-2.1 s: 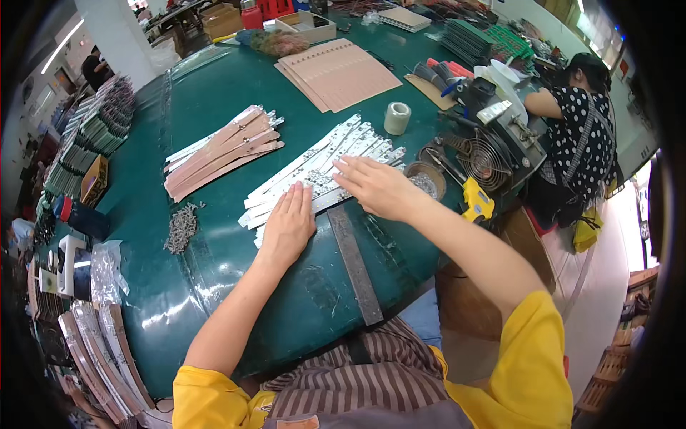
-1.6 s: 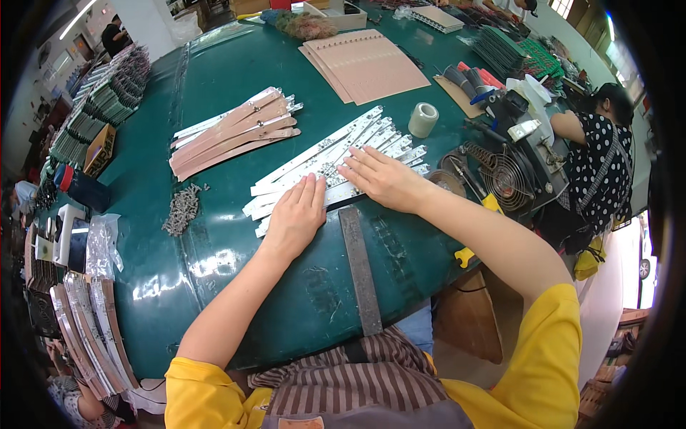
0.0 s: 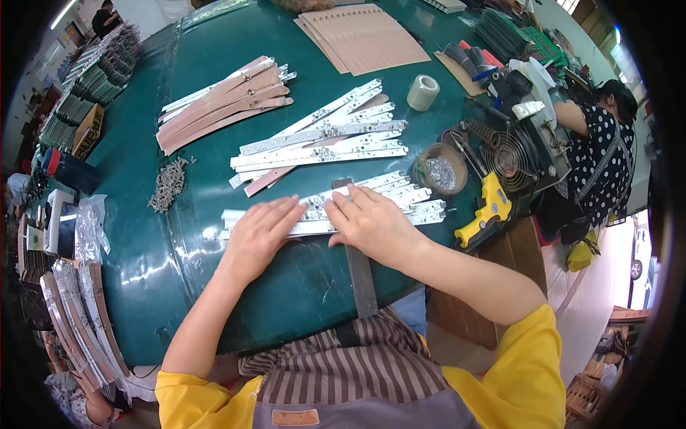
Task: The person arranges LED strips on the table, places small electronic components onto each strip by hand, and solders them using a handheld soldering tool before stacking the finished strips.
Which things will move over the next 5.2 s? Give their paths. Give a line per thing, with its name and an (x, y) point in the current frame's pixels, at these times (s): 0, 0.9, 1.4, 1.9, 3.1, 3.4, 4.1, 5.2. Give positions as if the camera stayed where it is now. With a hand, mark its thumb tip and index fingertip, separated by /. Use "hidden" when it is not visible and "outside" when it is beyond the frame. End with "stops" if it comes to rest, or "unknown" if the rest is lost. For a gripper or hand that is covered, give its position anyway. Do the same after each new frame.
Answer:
yellow soldering gun: (492, 197) (493, 196) (515, 202) (513, 206) (500, 261) (495, 270) (488, 262) (489, 272)
white LED strip: hidden hidden (350, 251) (351, 264) (323, 275) (309, 275) stops
left hand: (288, 233)/(302, 200) (319, 275)/(330, 234) (310, 246)/(311, 240) (302, 248)/(309, 241) (306, 286)/(322, 269) (261, 270)/(263, 262) (189, 211)/(181, 199) (182, 216)/(178, 210)
right hand: (345, 228)/(341, 198) (480, 209)/(481, 216) (511, 223)/(504, 216) (512, 220)/(494, 223) (466, 297)/(466, 264) (460, 294)/(464, 265) (461, 285)/(460, 261) (458, 295)/(462, 269)

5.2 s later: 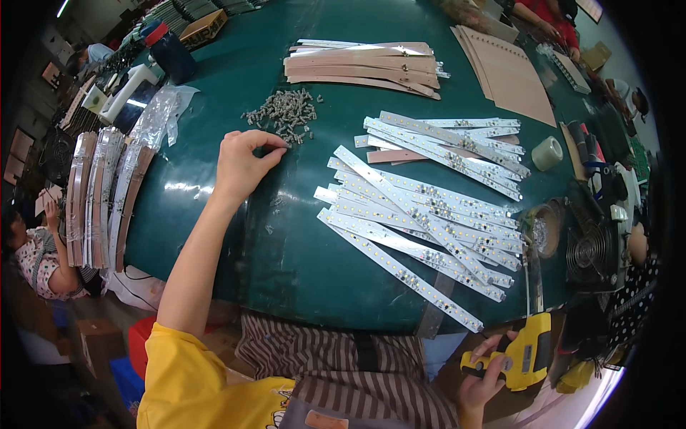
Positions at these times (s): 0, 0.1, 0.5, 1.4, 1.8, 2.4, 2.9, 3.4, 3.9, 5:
yellow soldering gun: (531, 345) (531, 346) (520, 307) (496, 303) (505, 302) (501, 296) (508, 301) (496, 300) (516, 310) (499, 313)
small grey electronic component: (288, 147) (286, 146) (318, 186) (422, 321) (423, 323) (422, 328) (424, 324) (419, 327) (418, 331) (425, 342)
left hand: (278, 146)/(277, 139) (282, 148)/(280, 139) (388, 287)/(399, 282) (411, 325)/(415, 319) (414, 328)/(414, 325) (413, 332)/(412, 329) (411, 333)/(412, 322) (412, 334)/(412, 324) (409, 337)/(407, 329) (415, 356)/(421, 341)
right hand: (500, 354)/(512, 332) (499, 355)/(512, 334) (437, 352)/(478, 308) (421, 329)/(454, 302) (428, 329)/(460, 297) (431, 325)/(457, 296) (431, 328)/(462, 299) (425, 330)/(451, 299) (425, 334)/(470, 301) (424, 351)/(459, 315)

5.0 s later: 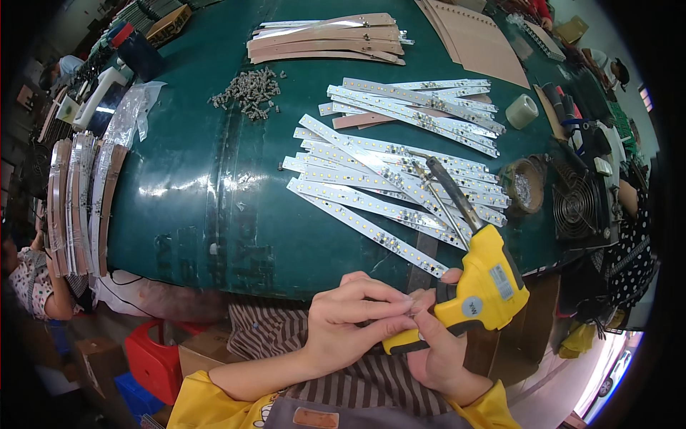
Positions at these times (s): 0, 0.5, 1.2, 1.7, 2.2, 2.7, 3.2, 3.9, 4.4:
yellow soldering gun: (490, 270) (486, 289) (489, 282) (482, 333) (470, 341) (458, 338) (457, 338) (467, 332) (513, 332)
small grey electronic component: (414, 308) (404, 312) (408, 313) (369, 244) (372, 244) stops
left hand: (405, 324)/(409, 307) (392, 318)/(398, 308) (394, 318)/(397, 306) (361, 252)/(359, 242) (362, 253)/(365, 243) (364, 253)/(364, 246) (362, 253)/(361, 247) (366, 255)/(363, 248) (366, 257)/(364, 249)
right hand: (414, 318)/(447, 277) (403, 325)/(442, 285) (415, 316)/(447, 279) (446, 349)/(438, 322) (427, 359)/(428, 346) (420, 357)/(426, 341) (422, 354)/(428, 340) (431, 352)/(435, 338) (467, 345)/(478, 316)

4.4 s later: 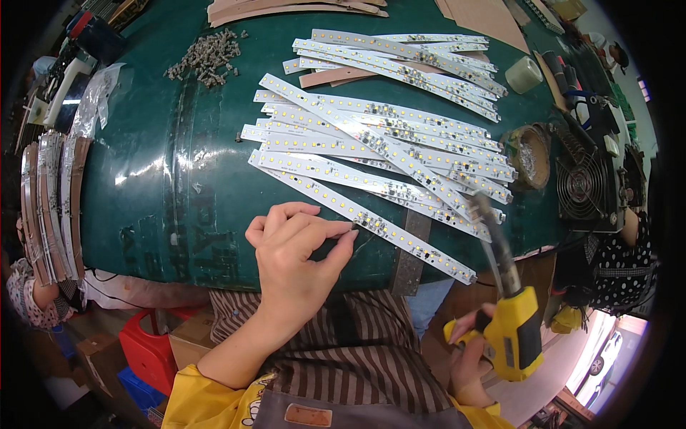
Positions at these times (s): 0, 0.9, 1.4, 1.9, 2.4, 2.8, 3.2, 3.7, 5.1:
yellow soldering gun: (514, 324) (478, 321) (442, 327) (529, 301) (522, 317) (497, 328) (460, 313) (461, 313) (526, 280)
white LED strip: (363, 217) (338, 229) (323, 228) stops
white LED strip: (378, 186) (378, 186) (378, 186) (378, 186) (384, 187) (382, 204) (387, 204) (387, 204) (372, 198)
small grey electronic component: (356, 226) (323, 234) hidden hidden hidden hidden hidden hidden (296, 225)
small grey electronic component: (238, 139) (237, 136) (363, 204) (374, 197) (376, 191) (371, 205) (370, 208) (370, 209) (361, 211)
left hand: (346, 238)/(342, 231) (236, 142)/(227, 136) (348, 213)/(348, 202) (359, 208)/(361, 198) (364, 205)/(369, 198) (354, 216)/(357, 213) (357, 219)/(357, 217) (357, 218)/(358, 215) (233, 78)/(225, 78)
right hand: (463, 338)/(476, 304) (419, 316)/(437, 300) (382, 324)/(399, 308) (464, 298)/(500, 276) (468, 311)/(493, 291) (451, 331)/(456, 309) (419, 336)/(425, 319) (420, 335)/(426, 320) (501, 295)/(493, 261)

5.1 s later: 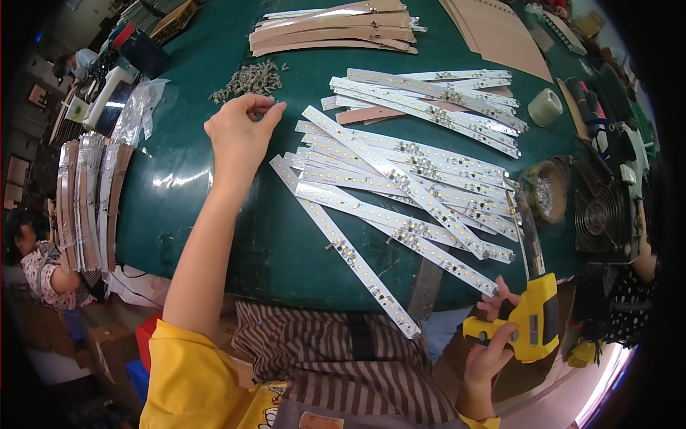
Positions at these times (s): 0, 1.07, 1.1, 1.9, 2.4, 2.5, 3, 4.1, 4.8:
yellow soldering gun: (536, 312) (534, 331) (534, 330) (526, 337) (525, 336) (524, 336) (516, 335) (509, 338) (504, 331)
white LED strip: (399, 228) (392, 257) stops
white LED strip: (402, 193) (394, 232) (395, 231) (395, 220) stops
small grey electronic component: (275, 103) (390, 240) (390, 240) (385, 227) stops
left hand: (280, 109)/(272, 108) (383, 251)/(382, 245) (382, 250)/(381, 244) (375, 235)/(377, 231) (377, 236)/(375, 232) (377, 236)/(376, 230) (376, 235)/(379, 224) (375, 233)/(382, 210) (373, 230)/(401, 184)
right hand: (510, 324)/(507, 292) (504, 345)/(499, 312) (504, 346)/(499, 312) (489, 354)/(487, 318) (488, 355)/(486, 319) (487, 353)/(484, 319) (481, 353)/(480, 321) (479, 353)/(477, 324) (470, 351)/(468, 320)

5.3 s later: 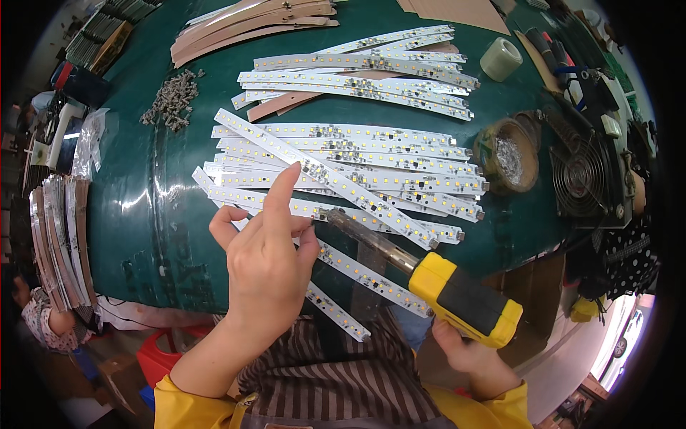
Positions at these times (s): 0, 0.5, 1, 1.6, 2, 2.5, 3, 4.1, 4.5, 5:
yellow soldering gun: (456, 295) (453, 286) (452, 288) (464, 283) (516, 281) (491, 215) (492, 258) (457, 339) (482, 330) (501, 303)
white LED strip: (329, 255) (329, 255) (329, 255) (329, 255) (329, 255) (329, 255) (329, 255) (323, 292) (306, 275) (306, 275)
white LED strip: (331, 213) (331, 213) (331, 213) (331, 213) (331, 213) (330, 213) (326, 241) (316, 281) (281, 263) (281, 263)
white LED strip: (323, 174) (323, 174) (323, 174) (323, 174) (323, 174) (323, 174) (326, 172) (341, 222) (333, 215) (346, 216)
left hand: (302, 232)/(296, 168) (302, 232)/(289, 169) (302, 233)/(289, 169) (304, 236)/(286, 168) (306, 240)/(290, 174) (262, 219)/(261, 195) (304, 191)/(326, 166) (322, 252)/(339, 232) (285, 236)/(290, 221) (197, 124)/(189, 121)
right hand: (422, 324)/(438, 294) (424, 318)/(438, 291) (423, 317)/(438, 294) (430, 316)/(437, 289) (475, 317)/(472, 271) (455, 249)/(496, 216) (438, 285)/(479, 259) (379, 343)/(409, 327) (419, 344)/(447, 315) (453, 317)/(476, 290)

